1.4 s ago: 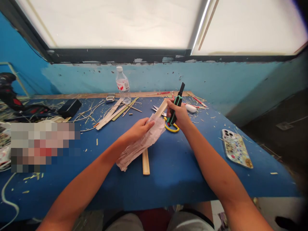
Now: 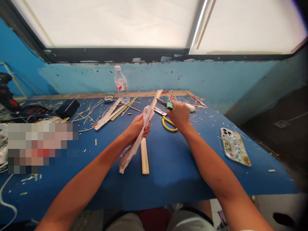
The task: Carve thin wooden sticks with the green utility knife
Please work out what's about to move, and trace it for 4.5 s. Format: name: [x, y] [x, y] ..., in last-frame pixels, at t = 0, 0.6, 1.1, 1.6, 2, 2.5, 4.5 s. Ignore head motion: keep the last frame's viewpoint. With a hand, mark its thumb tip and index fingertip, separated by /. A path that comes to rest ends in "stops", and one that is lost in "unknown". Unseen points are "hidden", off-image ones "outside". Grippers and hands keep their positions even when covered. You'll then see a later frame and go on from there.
green and black utility knife: [170, 106] [174, 105] [164, 111] [164, 109] [164, 108] [164, 107] [172, 106]
left hand: [153, 120]/[150, 121] [149, 116]/[147, 121] [147, 116]/[146, 117] unknown
right hand: [170, 107]/[171, 108] [171, 107]/[173, 108] [165, 112]/[167, 112] [168, 111]/[168, 110] [168, 110]/[168, 110] [169, 110]/[168, 109] [171, 108]/[171, 110]

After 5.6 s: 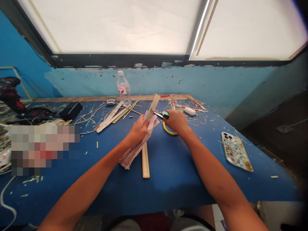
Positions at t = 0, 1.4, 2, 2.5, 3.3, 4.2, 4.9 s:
green and black utility knife: [166, 115] [178, 108] [166, 108] [174, 107] [171, 109] [173, 108] [166, 113]
flat bamboo strip with green back: [150, 113] [150, 114] [152, 113] [151, 114] [160, 108] [160, 104] [157, 108]
crumpled pale pink paper: [139, 141] [138, 141] [139, 141] [138, 141] [142, 139] [138, 130] [140, 135]
left hand: [149, 120]/[149, 121] [148, 121]/[149, 121] [150, 122]/[150, 124] [149, 121]/[151, 121] [152, 121]/[153, 123] [142, 111]/[144, 115] [150, 121]/[150, 124]
right hand: [165, 117]/[167, 117] [177, 110]/[178, 112] [174, 110]/[174, 111] [166, 105]/[167, 113] [161, 109]/[164, 111] [163, 108]/[163, 108] [157, 110]/[158, 115]

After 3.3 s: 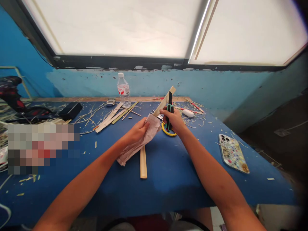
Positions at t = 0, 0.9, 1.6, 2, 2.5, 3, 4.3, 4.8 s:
green and black utility knife: [169, 110] [172, 110] [164, 115] [173, 110] [174, 111] [186, 107] [196, 106] [172, 111]
flat bamboo strip with green back: [159, 109] [158, 105] [156, 109] [150, 113] [152, 117] [153, 112] [143, 107] [148, 114]
crumpled pale pink paper: [141, 140] [136, 130] [139, 135] [132, 138] [127, 135] [132, 134] [118, 131] [119, 132]
left hand: [151, 122]/[152, 124] [141, 112]/[143, 116] [149, 121]/[149, 125] [146, 119]/[145, 126] [146, 124]/[145, 125] [148, 121]/[148, 127] [143, 116]/[137, 118] [147, 121]/[142, 122]
right hand: [160, 110]/[163, 112] [162, 109]/[161, 109] [155, 111]/[157, 116] [165, 110]/[171, 114] [174, 113]/[174, 114] [185, 110]/[188, 111] [189, 112]/[193, 112] [172, 114]/[172, 115]

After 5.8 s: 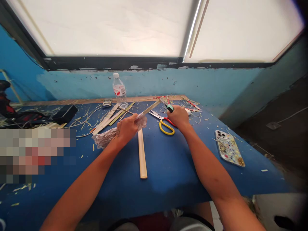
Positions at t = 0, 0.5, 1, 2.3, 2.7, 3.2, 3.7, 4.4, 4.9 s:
green and black utility knife: [170, 108] [171, 108] [178, 104] [174, 107] [165, 111] [165, 111] [170, 108] [176, 107] [167, 111]
flat bamboo strip with green back: [145, 113] [146, 114] [148, 115] [147, 116] [148, 115] [149, 115] [152, 114] [147, 116] [149, 116]
crumpled pale pink paper: [118, 132] [118, 133] [122, 135] [122, 137] [122, 136] [124, 138] [129, 135] [120, 137] [121, 137]
left hand: [139, 121]/[138, 122] [139, 121]/[138, 122] [140, 123]/[140, 125] [143, 123]/[143, 127] [138, 124]/[141, 126] [142, 122]/[143, 127] [146, 121]/[147, 124] [139, 124]/[140, 125] [141, 123]/[141, 124]
right hand: [171, 112]/[170, 113] [172, 111]/[172, 111] [176, 108]/[176, 110] [173, 110]/[174, 111] [166, 115]/[166, 115] [168, 114]/[168, 114] [173, 112]/[173, 111] [175, 111]/[175, 112] [167, 114]/[168, 115]

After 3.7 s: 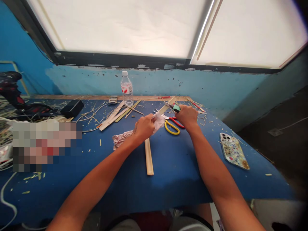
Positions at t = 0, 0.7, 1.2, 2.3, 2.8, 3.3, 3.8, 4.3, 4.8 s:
green and black utility knife: [177, 108] [182, 108] [173, 112] [191, 109] [187, 106] [191, 110] [168, 112] [167, 114] [182, 108]
flat bamboo strip with green back: [160, 113] [155, 115] [156, 115] [153, 111] [154, 112] [153, 114] stops
crumpled pale pink paper: [136, 133] [127, 134] [128, 134] [127, 132] [126, 132] [125, 133] [128, 133] [126, 135] [126, 135]
left hand: [153, 120]/[153, 123] [146, 122]/[146, 123] [149, 121]/[148, 123] [144, 120]/[145, 122] stops
right hand: [179, 112]/[179, 112] [181, 112]/[181, 113] [174, 114]/[174, 115] [188, 111]/[191, 112] [185, 110]/[185, 111] [188, 111]/[190, 112] [172, 113]/[171, 115] [169, 116]/[170, 117] [181, 111]/[181, 112]

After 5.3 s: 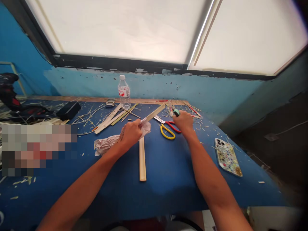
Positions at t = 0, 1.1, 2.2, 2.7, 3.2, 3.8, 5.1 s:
green and black utility knife: [177, 113] [167, 116] [189, 109] [174, 111] [173, 112] [182, 110] [169, 116]
flat bamboo strip with green back: [149, 117] [142, 113] [154, 122] [153, 122] [152, 118] [151, 112] [141, 114]
crumpled pale pink paper: [121, 139] [135, 136] [135, 144] [131, 143] [128, 140] [123, 137] [123, 141]
left hand: [140, 126]/[140, 128] [145, 121]/[144, 120] [154, 129]/[151, 135] [150, 123]/[151, 130] [148, 125]/[145, 129] [144, 122]/[142, 123] [139, 121]/[138, 126]
right hand: [176, 116]/[176, 117] [165, 118]/[166, 119] [184, 116]/[186, 115] [173, 115]/[172, 116] [173, 116]/[172, 117] [182, 113]/[183, 113] [167, 123]/[168, 117]

